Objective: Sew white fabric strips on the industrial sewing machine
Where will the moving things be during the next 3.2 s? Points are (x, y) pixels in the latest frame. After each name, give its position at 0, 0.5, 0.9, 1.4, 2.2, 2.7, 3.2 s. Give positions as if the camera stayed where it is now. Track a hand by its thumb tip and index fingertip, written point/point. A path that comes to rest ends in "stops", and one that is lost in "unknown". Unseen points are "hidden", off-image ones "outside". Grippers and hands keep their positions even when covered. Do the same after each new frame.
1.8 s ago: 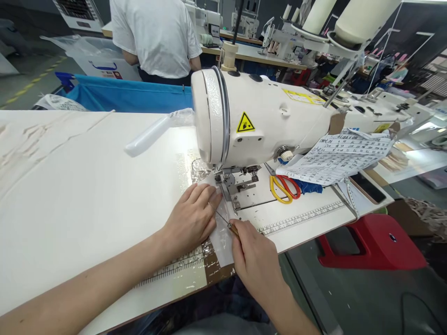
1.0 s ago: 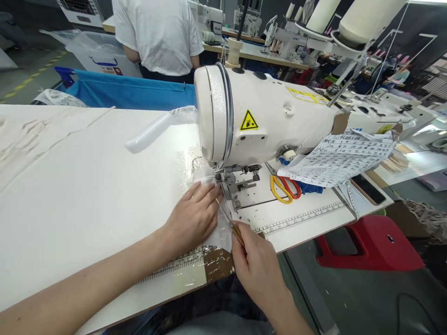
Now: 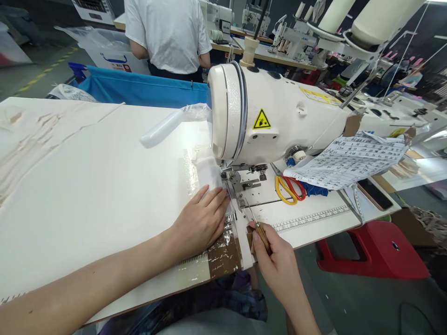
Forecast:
wooden-handled awl: (259, 230) (263, 228) (250, 234) hidden hidden hidden hidden
sheer white fabric piece: (210, 177) (207, 169) (205, 162) (205, 159) (202, 153) (190, 162) (190, 162)
narrow cream elastic strip: (244, 246) (243, 245) (237, 235) hidden hidden hidden hidden
left hand: (225, 216)/(231, 198) (226, 216)/(231, 198) (224, 206)/(227, 189) (218, 198)/(225, 188) (209, 196)/(218, 186) outside outside
right hand: (256, 232)/(247, 227) (258, 233)/(253, 219) (243, 232)/(235, 224) (225, 215)/(219, 208) (219, 227)/(215, 218) unknown

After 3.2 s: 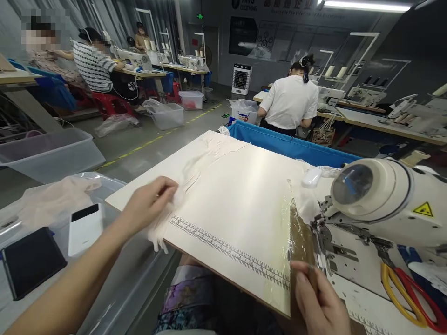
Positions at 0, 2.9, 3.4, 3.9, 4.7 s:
sheer white fabric piece: hidden (325, 302) (333, 299) (337, 299) (316, 299)
narrow cream elastic strip: (179, 194) hidden hidden (345, 314) (337, 301)
left hand: (175, 190)/(176, 194) (319, 267)/(318, 246) (322, 270)/(318, 250) (322, 266)/(317, 251) (310, 249)/(312, 243)

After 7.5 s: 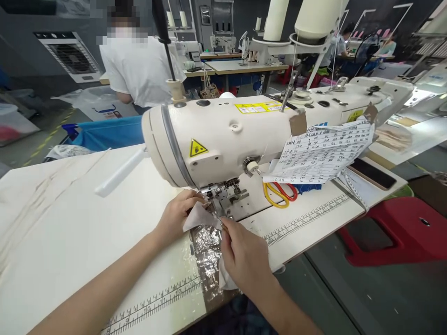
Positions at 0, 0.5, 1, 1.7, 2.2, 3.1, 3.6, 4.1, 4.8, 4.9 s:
wooden-handled awl: hidden hidden hidden hidden hidden hidden (269, 301) (260, 288) (249, 271) (245, 267)
sheer white fabric piece: (206, 221) (206, 222) (206, 221) (206, 222) (205, 220) (238, 281) (241, 280) (227, 291) (227, 284) (226, 280)
narrow cream elastic strip: hidden hidden hidden hidden hidden hidden (236, 253) (233, 248) (229, 242) (227, 240)
left hand: (206, 208)/(206, 208) (205, 207)/(207, 206) (205, 207)/(207, 206) (206, 208)/(207, 204) (206, 204)/(205, 203) (205, 219)/(212, 209) (201, 226)/(213, 209) (197, 222)/(213, 208) (199, 215)/(212, 208) (198, 214)/(210, 205)

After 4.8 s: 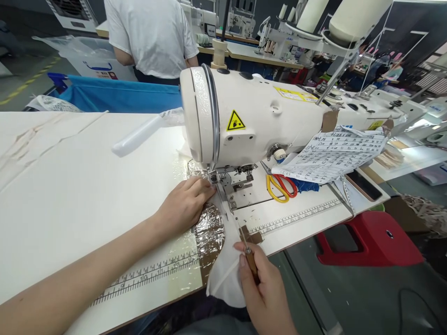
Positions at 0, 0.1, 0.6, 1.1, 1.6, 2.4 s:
wooden-handled awl: (249, 253) (246, 249) (238, 233) (231, 224) (223, 230) (227, 208)
sheer white fabric piece: (227, 262) (226, 258) (221, 245) (216, 236) (208, 241) (211, 217)
left hand: (204, 196)/(216, 191) (203, 195)/(215, 188) (204, 197)/(216, 189) (207, 200)/(214, 191) (208, 199)/(214, 189) (213, 185)/(210, 189)
right hand: (243, 258)/(233, 247) (243, 256)/(232, 243) (238, 238)/(227, 226) (232, 229)/(222, 219) (220, 233)/(208, 222) (233, 213)/(226, 203)

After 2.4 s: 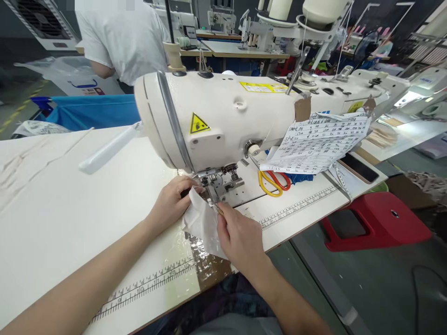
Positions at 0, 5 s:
wooden-handled awl: (218, 210) (216, 239)
sheer white fabric piece: (203, 221) (198, 238)
left hand: (202, 189)/(201, 193) (181, 213)/(179, 203)
right hand: (224, 215)/(218, 205) (205, 251)/(207, 241)

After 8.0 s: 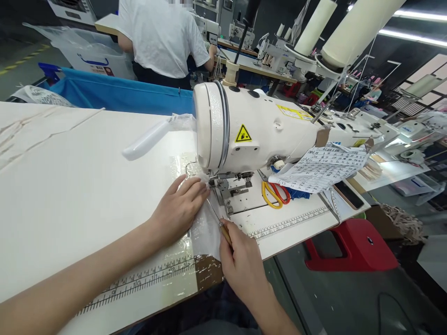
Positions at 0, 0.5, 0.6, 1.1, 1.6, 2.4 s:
wooden-handled awl: (223, 228) (244, 234) (252, 234) (254, 236) (254, 237) (221, 241)
sheer white fabric piece: (207, 228) (219, 225) (219, 223) (200, 186) (197, 183) (193, 170)
left hand: (198, 199)/(209, 191) (213, 217)/(217, 203) (216, 220)/(217, 203) (211, 224)/(218, 206) (212, 226)/(219, 206) (210, 211)/(212, 197)
right hand: (226, 236)/(217, 222) (244, 239)/(234, 229) (252, 238)/(240, 230) (251, 238)/(241, 230) (250, 239)/(242, 229) (217, 233)/(207, 221)

